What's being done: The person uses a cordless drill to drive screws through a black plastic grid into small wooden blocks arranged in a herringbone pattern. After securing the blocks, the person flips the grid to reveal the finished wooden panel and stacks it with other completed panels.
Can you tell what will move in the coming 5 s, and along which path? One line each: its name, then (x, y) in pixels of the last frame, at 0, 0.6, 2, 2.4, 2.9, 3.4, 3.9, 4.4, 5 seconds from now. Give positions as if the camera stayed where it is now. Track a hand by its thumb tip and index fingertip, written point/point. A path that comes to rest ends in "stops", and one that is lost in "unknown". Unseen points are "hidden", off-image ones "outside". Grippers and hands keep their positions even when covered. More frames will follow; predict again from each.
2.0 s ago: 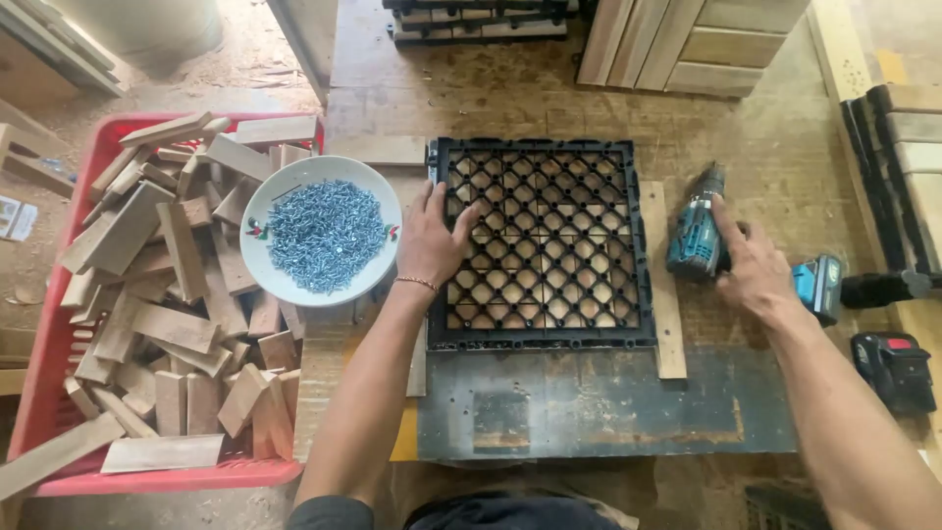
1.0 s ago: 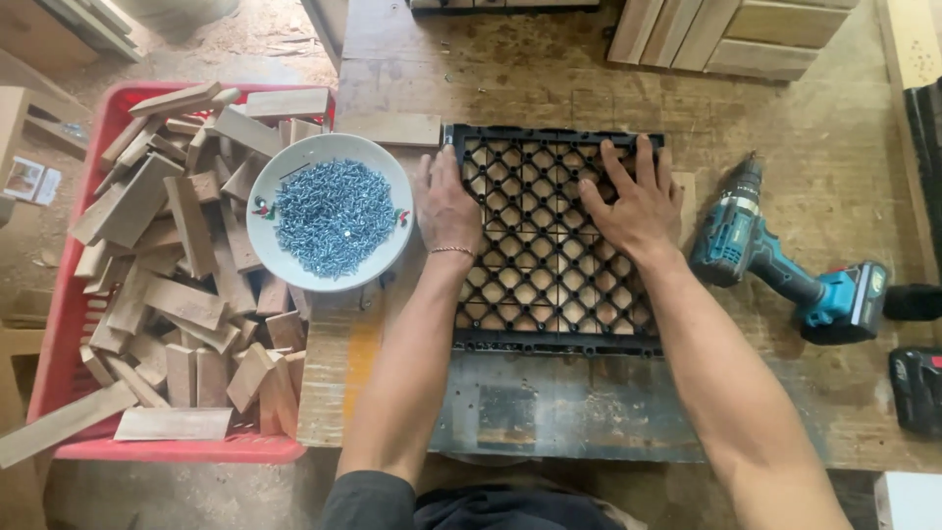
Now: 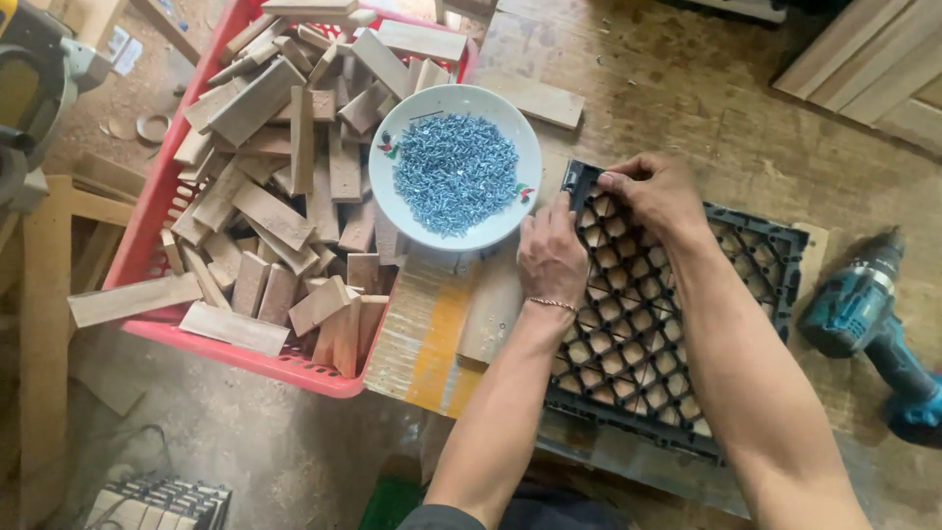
teal cordless drill: (879, 336) (879, 336) (837, 281) (712, 329) (731, 341) (746, 345) (785, 200) (722, 176) (696, 140)
black plastic grid over wooden blocks: (665, 306) (664, 311) (651, 319) (651, 319) (651, 319) (651, 319) (651, 309) stops
small metal screw: hidden hidden hidden (521, 196) (577, 224) (582, 236) hidden hidden hidden
left hand: (571, 211)/(567, 193) (620, 229)/(611, 171) (460, 164)/(452, 155) (515, 200)/(510, 183) (559, 203)/(566, 215) (568, 217)/(581, 231) (586, 217)/(583, 144) (571, 211)/(591, 169) (581, 215)/(590, 168)
right hand: (600, 178)/(610, 166) (611, 181)/(606, 171) (771, 327)/(826, 287) (674, 354)/(719, 285) (678, 373)/(715, 322) (700, 377)/(725, 327) (739, 257)/(749, 259) (695, 228)/(705, 232) (685, 210)/(687, 189)

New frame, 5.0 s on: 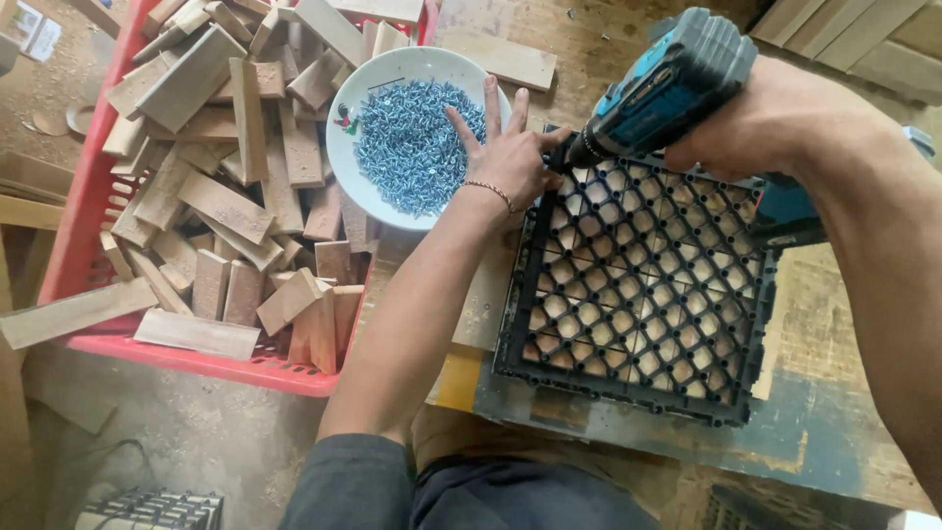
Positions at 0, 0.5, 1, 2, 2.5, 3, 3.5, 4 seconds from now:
teal cordless drill: (680, 91) (842, 202) outside outside outside outside (933, 149) (900, 164)
black plastic grid over wooden blocks: (645, 277) (646, 276) (646, 276) (646, 271) (632, 266) (627, 275) (624, 278) (653, 276)
small metal screw: hidden hidden (747, 200) (929, 215) (915, 221) hidden hidden hidden
left hand: (562, 182)/(568, 130) (457, 148)/(447, 150) (728, 195)/(727, 189) (822, 227)/(797, 170) (782, 272)/(782, 183) (766, 285)/(781, 132) (770, 289)/(762, 144) (769, 246)/(772, 139)
right hand: (675, 167)/(675, 144) (781, 250)/(809, 182) (880, 368)/(901, 358) outside outside outside (924, 217)/(927, 198) (905, 226)/(895, 180)

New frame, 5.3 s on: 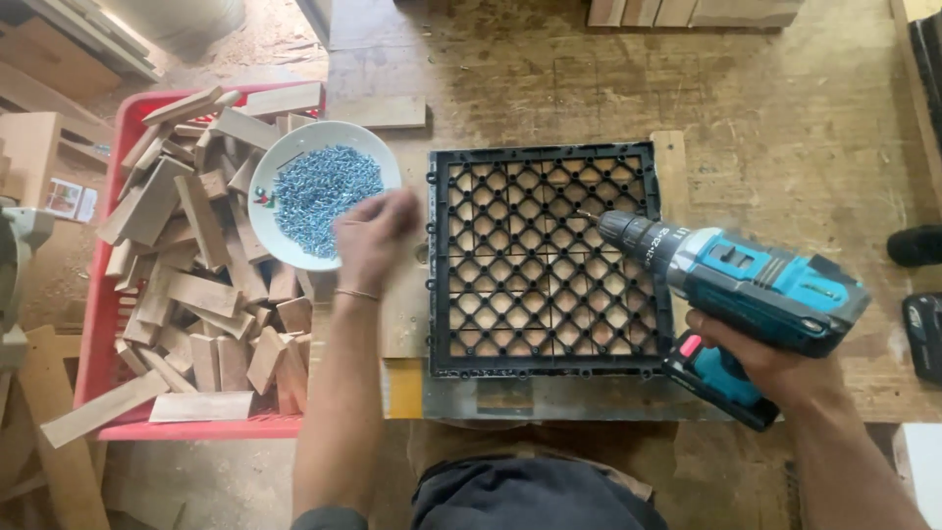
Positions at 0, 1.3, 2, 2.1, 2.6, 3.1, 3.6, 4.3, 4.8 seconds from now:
teal cordless drill: (751, 294) (717, 111) (650, 100) (646, 91) (626, 90) (671, 117) (662, 170) (649, 206) (654, 127)
small metal screw: hidden hidden hidden hidden hidden hidden (506, 155) (510, 177) (500, 151)
left hand: (416, 197)/(416, 196) (602, 221)/(539, 151) (602, 219)/(538, 149) (605, 221)/(540, 151) (351, 196)/(320, 184) (379, 164)/(378, 161) (496, 164)/(509, 165) (501, 182)/(512, 178) (479, 189)/(466, 179)
right hand: (693, 318)/(704, 322) (690, 162)/(699, 157) (637, 153)/(657, 161) (640, 153)/(643, 141) (635, 143)/(658, 135) (638, 172)/(649, 179) (607, 212)/(621, 197) (631, 244)/(609, 158) (626, 181)/(643, 203)

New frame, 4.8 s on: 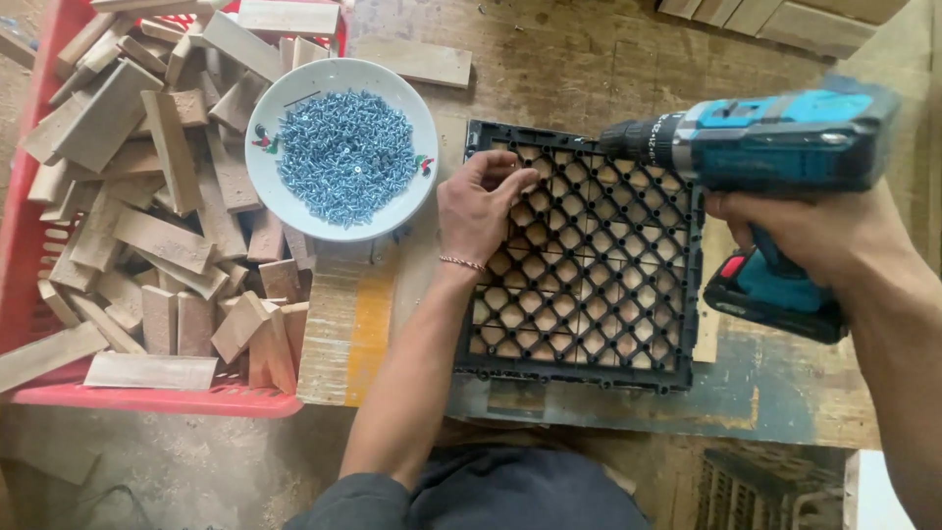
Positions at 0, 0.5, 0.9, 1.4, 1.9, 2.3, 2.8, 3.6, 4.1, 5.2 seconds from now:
teal cordless drill: (773, 150) (709, 107) (684, 85) (753, 173) (735, 219) (728, 155) (697, 111) (633, 99) (707, 274) (631, 205)
small metal screw: hidden hidden hidden hidden (560, 155) (553, 150) (541, 149) hidden hidden hidden
small metal screw: hidden hidden hidden hidden hidden hidden hidden hidden (495, 206) (480, 224)
left hand: (534, 175)/(517, 160) (526, 180)/(516, 164) (514, 172)/(512, 157) (532, 143)/(545, 153) (546, 146)/(555, 158) (507, 156)/(536, 180) (364, 149)/(359, 146) (372, 158)/(366, 156) (468, 207)/(481, 203) (380, 166)/(366, 154)
right hand: (718, 201)/(740, 230) (684, 170)/(708, 171) (678, 149)/(697, 135) (684, 212)/(705, 226) (684, 251)/(702, 180) (675, 203)/(695, 186) (666, 181)/(694, 187) (642, 163)/(643, 121) (637, 303)/(663, 318) (599, 261)/(598, 208)

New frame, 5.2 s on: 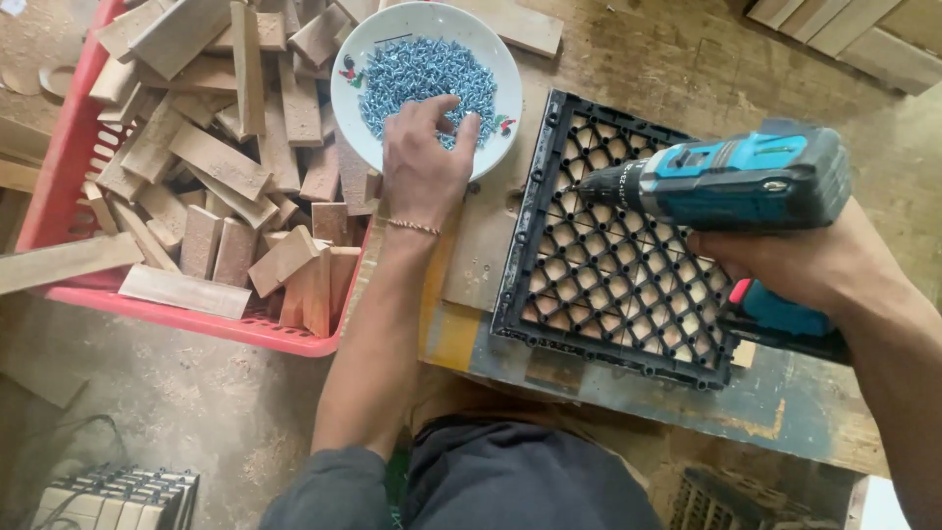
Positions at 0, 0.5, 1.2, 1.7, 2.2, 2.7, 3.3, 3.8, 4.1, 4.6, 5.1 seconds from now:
teal cordless drill: (736, 188) (669, 155) (692, 167) (759, 307) (763, 314) (699, 230) (642, 186) (756, 273) (762, 311) (796, 339) (826, 343)
small metal screw: hidden hidden hidden (564, 221) (566, 251) (550, 228) hidden hidden hidden hidden hidden
small metal screw: hidden hidden hidden hidden hidden hidden hidden (546, 220) (558, 214) (609, 205) (654, 211)
left hand: (474, 117)/(459, 103) (472, 130)/(458, 131) (476, 125)/(467, 118) (544, 211)/(558, 216) (562, 244)/(563, 253) (469, 144)/(444, 121) (461, 123)/(456, 115) (527, 207)/(540, 208) (541, 210)/(557, 216) (588, 195)/(606, 196) (635, 190)/(652, 201)
right hand: (692, 240)/(695, 189) (651, 216)/(646, 157) (682, 229)/(677, 183) (685, 334)/(702, 315) (714, 356)/(726, 266) (666, 284)/(660, 224) (657, 243)/(665, 204) (685, 315)/(726, 269) (684, 336)/(710, 300) (757, 365)/(797, 287) (756, 361)/(802, 300)

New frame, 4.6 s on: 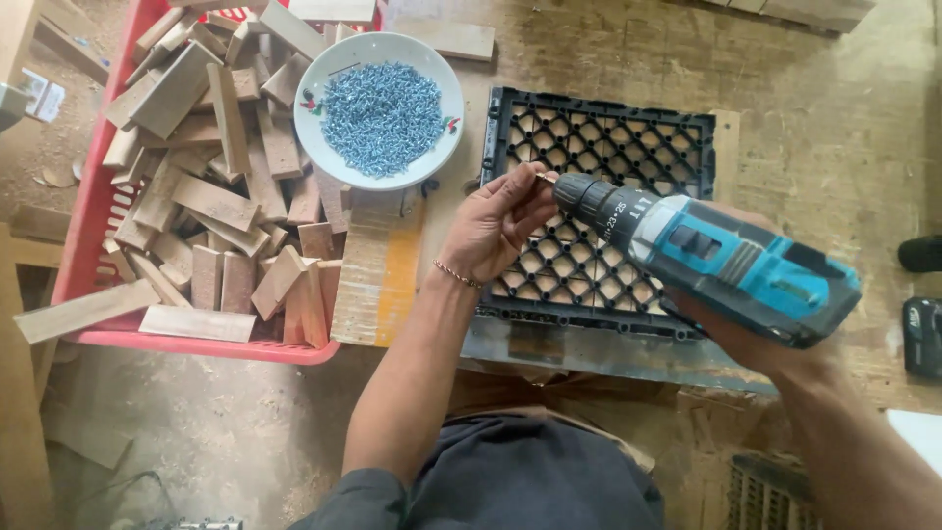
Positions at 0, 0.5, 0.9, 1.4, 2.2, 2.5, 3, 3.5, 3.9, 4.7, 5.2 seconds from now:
teal cordless drill: (729, 265) (769, 270) (768, 298) (844, 289) (709, 84) (629, 55) (615, 28) (584, 17) (567, 39) (761, 227) (773, 210)
black plastic grid over wooden blocks: (598, 211) (598, 211) (598, 211) (598, 216) (604, 105) stops
small metal screw: (543, 177) (579, 173) (596, 190) (662, 157) (548, 128) hidden hidden hidden hidden hidden hidden
left hand: (522, 170)/(540, 170) (557, 157)/(577, 165) (579, 173)/(592, 179) (617, 338)/(630, 280) (506, 156)/(483, 122) (427, 132)/(403, 117) (427, 129)/(409, 118) (428, 133)/(416, 127) (401, 108)/(397, 112) (575, 139)/(581, 151) (588, 153)/(599, 156)
right hand: (698, 296)/(722, 218) (708, 298)/(741, 234) (764, 319)/(752, 255) (775, 297)/(802, 259) (681, 151)/(689, 152) (620, 127)/(633, 121) (611, 96)/(620, 93) (592, 82)/(593, 59) (589, 95)/(579, 70) (699, 251)/(716, 234) (729, 248)/(745, 165)

